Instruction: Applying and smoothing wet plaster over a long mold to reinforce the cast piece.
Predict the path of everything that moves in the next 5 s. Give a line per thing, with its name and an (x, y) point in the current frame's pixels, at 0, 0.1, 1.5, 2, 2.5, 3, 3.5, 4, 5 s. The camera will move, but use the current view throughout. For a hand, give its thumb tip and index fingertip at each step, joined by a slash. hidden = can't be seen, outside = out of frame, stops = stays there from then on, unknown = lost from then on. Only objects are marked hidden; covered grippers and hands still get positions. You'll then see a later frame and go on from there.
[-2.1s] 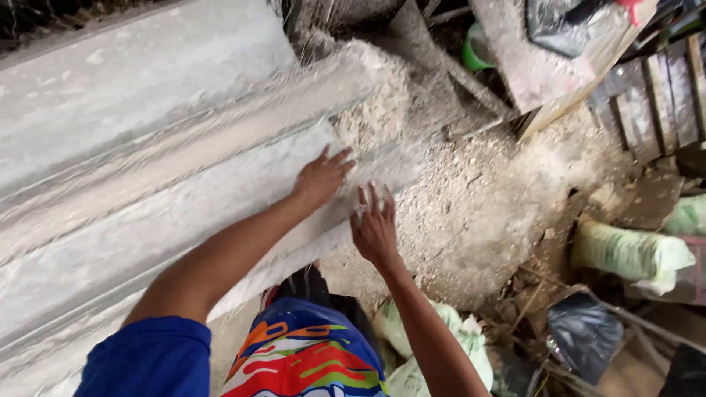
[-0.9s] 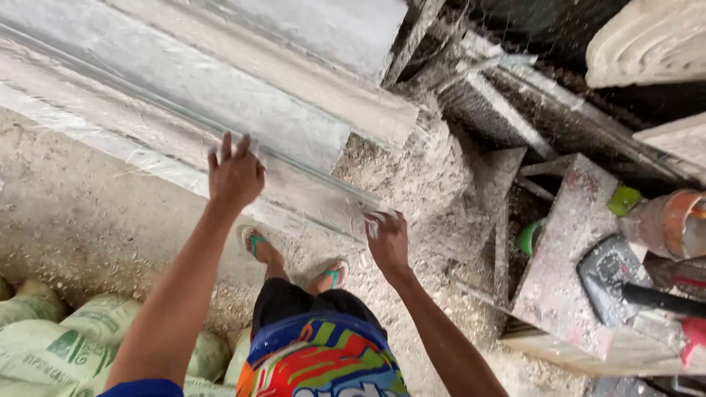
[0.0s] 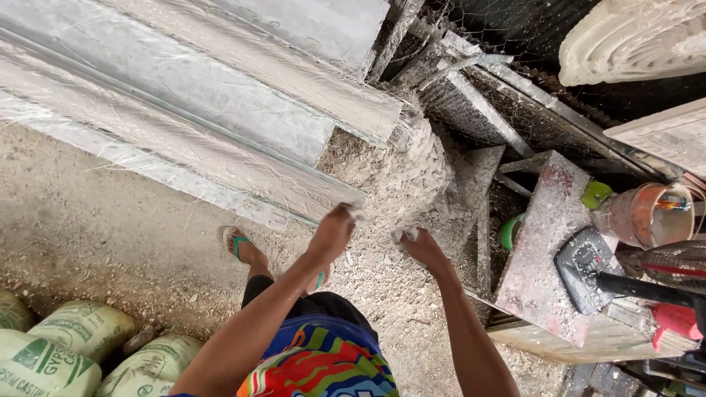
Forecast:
left hand: (355, 225)/(360, 222) (340, 220)/(344, 215) (308, 240)/(309, 239) (260, 228)/(265, 225) (100, 142)/(108, 152) outside outside outside outside
right hand: (393, 237)/(396, 238) (387, 236)/(384, 231) (353, 237)/(355, 212) (274, 202)/(265, 172) (98, 122)/(80, 87) outside outside outside outside

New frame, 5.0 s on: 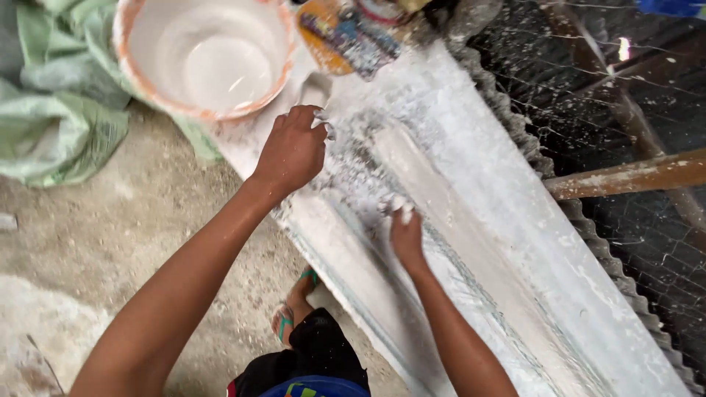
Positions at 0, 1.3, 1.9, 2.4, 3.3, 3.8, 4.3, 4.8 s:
left hand: (317, 142)/(321, 139) (374, 122)/(381, 126) (472, 257)/(478, 260) (579, 383)/(580, 381) outside outside outside outside
right hand: (400, 205)/(392, 215) (393, 188)/(418, 177) (476, 289)/(500, 287) outside outside outside outside outside

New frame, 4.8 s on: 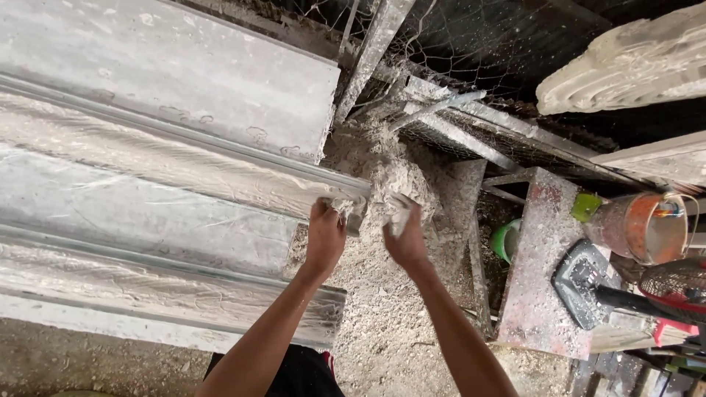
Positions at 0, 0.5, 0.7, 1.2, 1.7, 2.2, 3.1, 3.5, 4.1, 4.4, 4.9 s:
left hand: (344, 217)/(343, 220) (337, 229)/(333, 218) (345, 236)/(332, 224) (333, 243)/(332, 247) (307, 246)/(310, 242) (165, 194)/(173, 195) (72, 184)/(82, 182) outside outside outside outside
right hand: (386, 219)/(388, 203) (356, 217)/(348, 195) (361, 218)/(354, 193) (366, 225)/(363, 205) (327, 218)/(316, 188) (174, 181)/(144, 147) (80, 154)/(45, 117) outside outside outside outside

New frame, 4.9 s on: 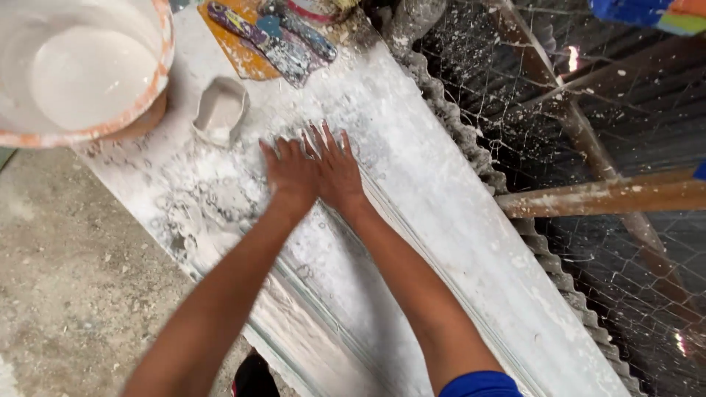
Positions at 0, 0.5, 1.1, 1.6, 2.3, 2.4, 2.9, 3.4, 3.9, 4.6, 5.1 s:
left hand: (313, 168)/(306, 168) (335, 174)/(326, 161) outside outside outside outside outside outside outside outside (174, 371)/(173, 334)
right hand: (311, 167)/(306, 137) (335, 194)/(357, 168) (483, 375)/(503, 353) outside outside outside outside outside outside (341, 207)/(359, 170) (354, 93)/(362, 98)

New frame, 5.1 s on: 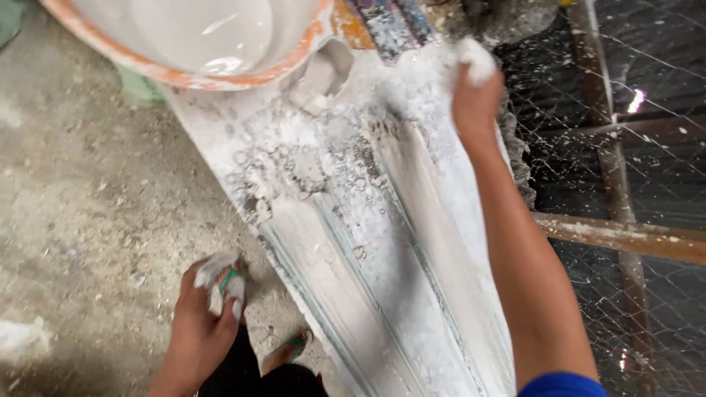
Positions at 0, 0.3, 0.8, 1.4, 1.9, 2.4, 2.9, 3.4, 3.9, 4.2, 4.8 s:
left hand: (227, 302)/(228, 266) (239, 283)/(221, 299) (224, 336)/(228, 303) outside outside outside outside outside outside outside outside
right hand: (460, 58)/(458, 65) (339, 188)/(343, 192) (275, 209)/(315, 185) outside/(420, 384) outside outside outside outside outside outside outside

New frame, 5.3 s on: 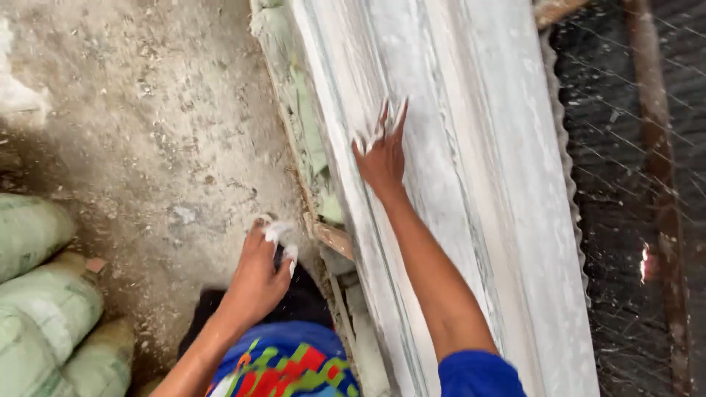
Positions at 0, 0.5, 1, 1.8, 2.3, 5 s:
left hand: (291, 260)/(291, 241) (211, 8)/outside outside outside outside (431, 145)/(450, 138)
right hand: (354, 140)/(392, 103) outside outside outside/(352, 26) (382, 65)/(368, 63) outside

